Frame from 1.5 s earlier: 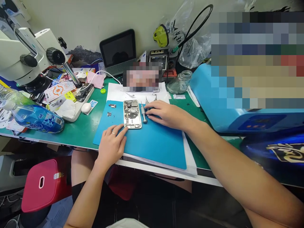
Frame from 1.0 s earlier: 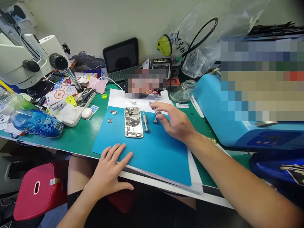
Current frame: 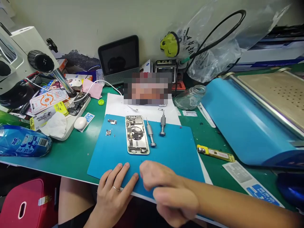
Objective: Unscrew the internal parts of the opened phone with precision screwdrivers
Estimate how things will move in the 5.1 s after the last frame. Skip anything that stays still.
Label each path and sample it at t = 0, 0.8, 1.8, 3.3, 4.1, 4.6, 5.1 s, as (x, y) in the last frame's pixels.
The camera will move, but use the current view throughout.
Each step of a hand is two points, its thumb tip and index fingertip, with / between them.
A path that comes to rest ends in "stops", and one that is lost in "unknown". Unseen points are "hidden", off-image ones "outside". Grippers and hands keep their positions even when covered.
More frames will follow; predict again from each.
gray precision screwdriver with ringed cap: (174, 146) (162, 183) (138, 149) (162, 128) (157, 123) (155, 122) (154, 122)
left hand: (131, 186)/(137, 175) (140, 192)/(145, 202) (123, 159)/(122, 157) (133, 141)/(130, 134) (138, 140)/(132, 130) (137, 136)/(135, 134) (135, 133)/(134, 134)
right hand: (163, 207)/(147, 205) (169, 197)/(152, 185) (136, 156)/(140, 135) (160, 133)/(174, 115) (155, 121)/(164, 106) (153, 123)/(161, 109) (153, 122)/(161, 108)

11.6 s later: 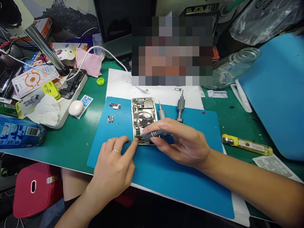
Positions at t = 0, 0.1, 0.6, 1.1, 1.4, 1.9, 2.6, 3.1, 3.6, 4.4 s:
gray precision screwdriver with ringed cap: (153, 134) (152, 135) (145, 137) (146, 139) (144, 139) (144, 140) (143, 140) hidden hidden hidden
right hand: (153, 140)/(160, 124) (152, 140)/(159, 124) (149, 142)/(144, 128) (149, 146)/(143, 135) (154, 148)/(140, 137) (151, 144)/(141, 136) (151, 144)/(140, 138) (148, 144)/(138, 137) (148, 143)/(140, 139) (148, 143)/(140, 135)

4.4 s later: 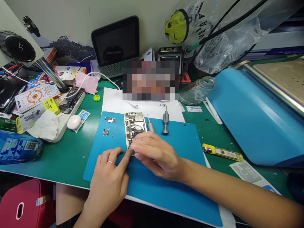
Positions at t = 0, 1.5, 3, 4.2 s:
gray precision screwdriver with ringed cap: hidden (137, 151) (191, 112) (177, 123)
right hand: (138, 155)/(130, 148) (139, 155)/(134, 146) (186, 117)/(176, 103) (179, 123)/(172, 128)

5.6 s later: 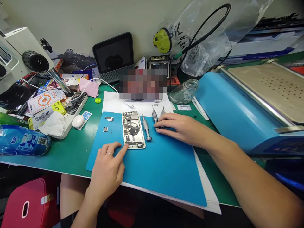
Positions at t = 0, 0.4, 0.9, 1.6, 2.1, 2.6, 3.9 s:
gray precision screwdriver with ringed cap: (163, 114) (159, 120) (157, 122) (155, 124) (153, 124) (154, 124) (157, 125)
dark gray precision screwdriver: (155, 117) (151, 121) (150, 123) (149, 124) stops
right hand: (159, 129)/(153, 128) (156, 135)/(151, 135) (154, 138)/(149, 136) (153, 142)/(149, 138) (154, 139)/(149, 138) (155, 131)/(150, 132) (155, 139)/(147, 126)

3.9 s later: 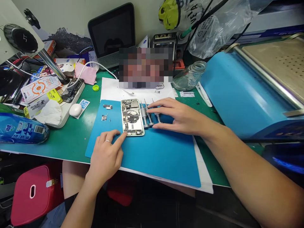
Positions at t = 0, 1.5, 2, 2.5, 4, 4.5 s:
gray precision screwdriver with ringed cap: (156, 111) (158, 114) (158, 114) (158, 114) (158, 106) (153, 98)
dark gray precision screwdriver: (149, 113) (151, 114) (151, 114) (149, 114) (197, 87) (189, 93)
silver precision screwdriver: (143, 113) (143, 113) (143, 113) (143, 113) (152, 105) (148, 96)
right hand: (153, 125)/(145, 113) (153, 125)/(146, 116) (155, 125)/(148, 112) (154, 130)/(148, 113) (217, 81)/(198, 86) (209, 75)/(193, 79)

